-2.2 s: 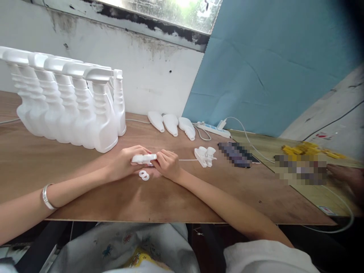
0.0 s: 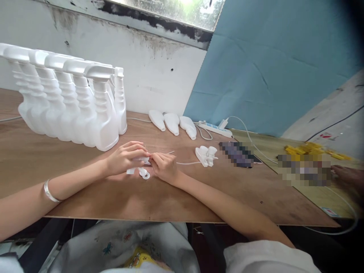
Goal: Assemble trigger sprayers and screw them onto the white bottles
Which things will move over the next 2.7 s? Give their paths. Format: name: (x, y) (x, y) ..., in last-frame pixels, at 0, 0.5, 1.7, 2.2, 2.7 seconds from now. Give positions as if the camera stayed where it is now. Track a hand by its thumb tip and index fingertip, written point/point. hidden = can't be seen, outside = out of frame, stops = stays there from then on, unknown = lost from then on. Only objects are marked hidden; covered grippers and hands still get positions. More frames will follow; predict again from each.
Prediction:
white trigger sprayer head: (138, 165) (136, 165) (129, 150) (136, 141) (134, 148)
thin translucent dip tube: (180, 163) (179, 159) hidden (143, 158) (143, 158)
clear-handled screwdriver: hidden hidden hidden (150, 163) (146, 184)
left hand: (145, 163)/(146, 163) (142, 168)/(147, 164) (137, 153)/(136, 146) (138, 147)/(137, 136) (137, 144)/(139, 150)

